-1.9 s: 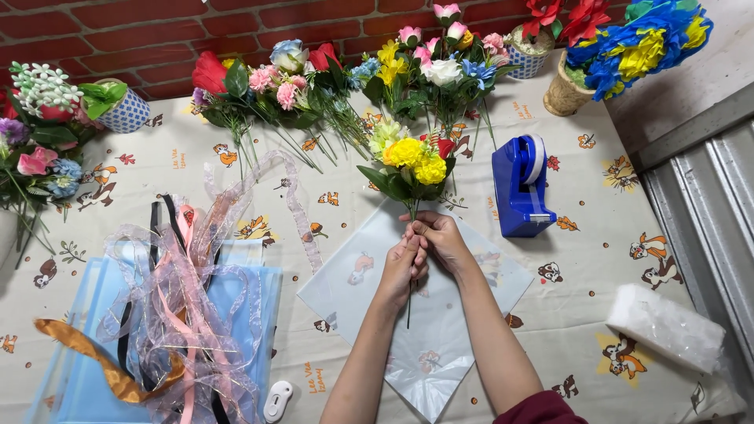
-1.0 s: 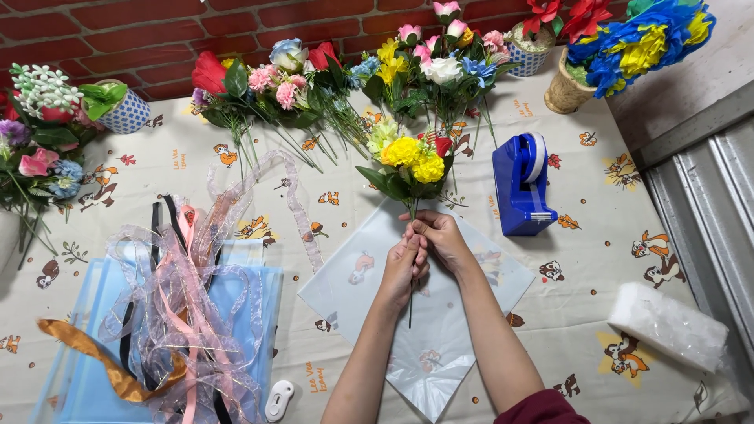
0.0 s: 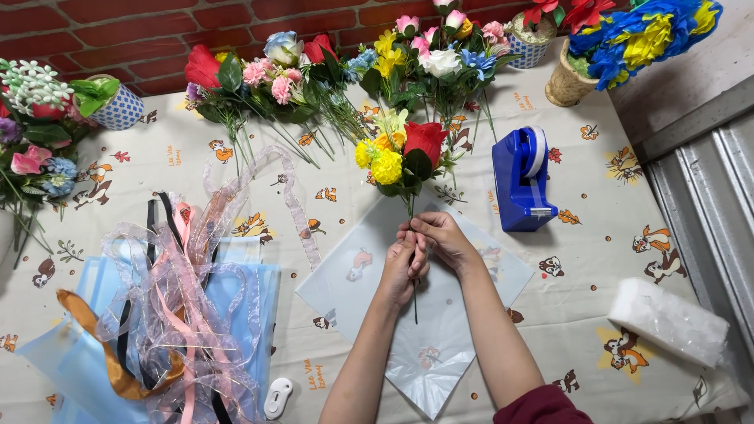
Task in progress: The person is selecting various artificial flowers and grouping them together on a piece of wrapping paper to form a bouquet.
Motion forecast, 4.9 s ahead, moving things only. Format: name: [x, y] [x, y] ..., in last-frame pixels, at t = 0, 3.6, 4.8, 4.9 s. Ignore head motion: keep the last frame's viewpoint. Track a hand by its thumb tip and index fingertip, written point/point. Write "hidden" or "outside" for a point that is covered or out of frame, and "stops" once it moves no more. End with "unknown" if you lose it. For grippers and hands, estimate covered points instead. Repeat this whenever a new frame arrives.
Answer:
yellow, orange and red artificial flower bouquet: [405, 170] [411, 168] [422, 165] [422, 165]
right hand: [407, 220]/[399, 221] [411, 219]/[404, 217] [423, 212]/[414, 213] [423, 212]/[414, 213]

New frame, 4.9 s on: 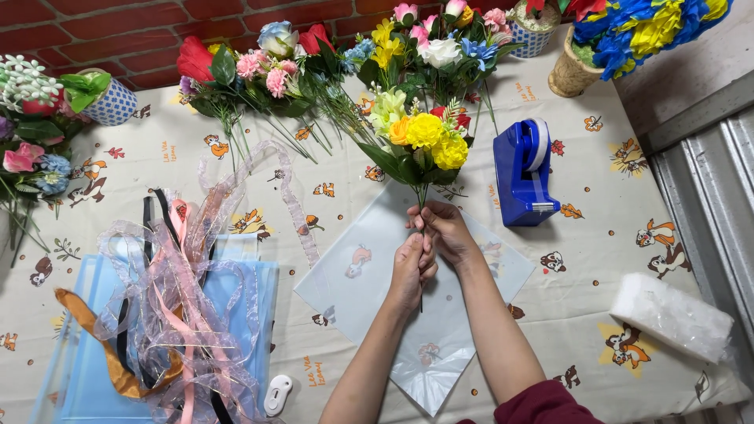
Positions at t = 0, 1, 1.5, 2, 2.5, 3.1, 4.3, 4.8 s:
yellow, orange and red artificial flower bouquet: [421, 159] [404, 161] [408, 156] [424, 157] [422, 155] [425, 155] [426, 151] [412, 144]
left hand: [420, 233]/[427, 248] [416, 231]/[419, 245] [418, 231]/[422, 244] [422, 229]/[431, 244] [422, 230]/[432, 244] [423, 230]/[432, 245] [422, 230]/[434, 230] [406, 224]/[418, 228]
right hand: [422, 207]/[413, 209] [409, 217]/[399, 210] [413, 213]/[402, 207] [421, 208]/[410, 211] [421, 208]/[409, 212] [423, 209]/[412, 212] [423, 203]/[409, 204] [405, 211]/[404, 199]

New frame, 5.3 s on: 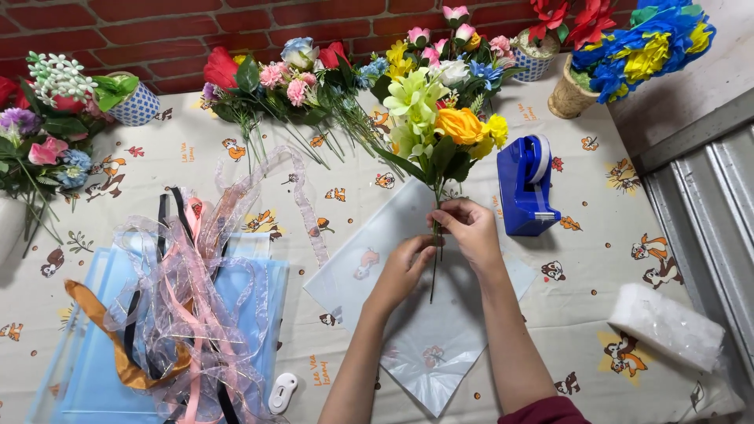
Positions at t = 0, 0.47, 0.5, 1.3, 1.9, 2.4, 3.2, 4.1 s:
yellow, orange and red artificial flower bouquet: [439, 151] [431, 188] [428, 192] [413, 218] [417, 213] [447, 202] [452, 206] [436, 211]
left hand: [433, 245]/[438, 236] [419, 252]/[413, 230] [419, 252]/[410, 230] [379, 250]/[388, 258] [395, 260]/[410, 258] [442, 270]/[449, 280] [441, 273]/[447, 281] [437, 278]/[444, 283]
right hand: [427, 211]/[434, 208] [432, 247]/[435, 242] [431, 252]/[434, 246] [428, 265]/[432, 262] [425, 265]/[428, 258] [439, 259]/[437, 257] [441, 264]/[441, 254] [438, 268]/[441, 251]

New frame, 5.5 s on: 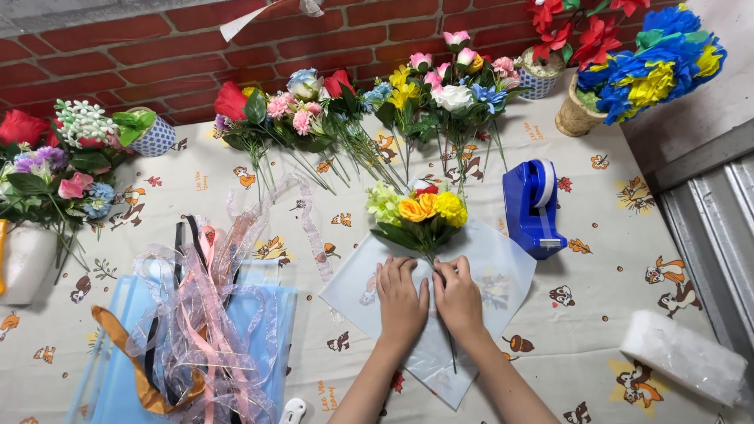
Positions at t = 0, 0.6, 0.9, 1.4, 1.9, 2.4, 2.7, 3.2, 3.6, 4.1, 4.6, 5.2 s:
left hand: [426, 281]/[415, 267] [433, 292]/[428, 289] [441, 305]/[435, 299] [442, 305]/[431, 300] [445, 306]/[440, 301] [443, 310]/[436, 302] [440, 311]/[435, 300] [442, 311]/[436, 294] stops
right hand: [435, 274]/[436, 268] [433, 271]/[433, 265] [436, 271]/[435, 266] [431, 277]/[435, 269] [431, 274]/[435, 268] [429, 273]/[435, 270] [429, 272]/[433, 270] [428, 273]/[431, 272] [458, 254]/[455, 250] [558, 225]/[559, 220] [546, 227]/[542, 230] [546, 259]/[549, 258]

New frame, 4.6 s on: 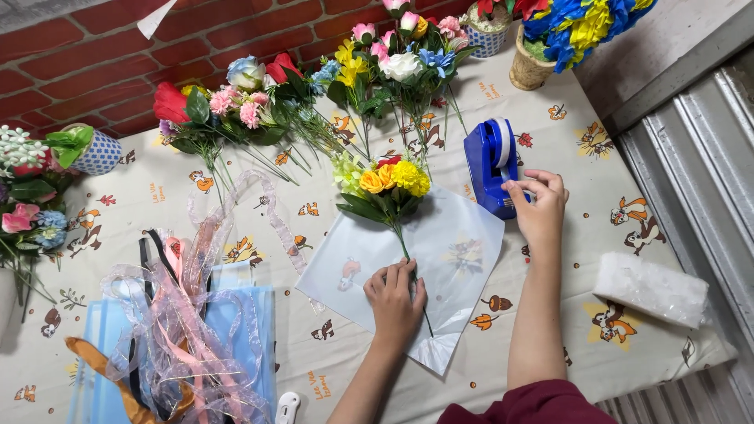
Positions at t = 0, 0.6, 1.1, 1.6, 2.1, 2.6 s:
strip of clear tape: hidden [514, 205] [512, 209] [515, 209] [543, 200] [417, 239]
right hand: [508, 183]/[506, 186] [511, 214]/[514, 213] [510, 213]/[511, 214] [513, 215]/[515, 215] [539, 199]/[533, 195] [411, 248]/[415, 202]

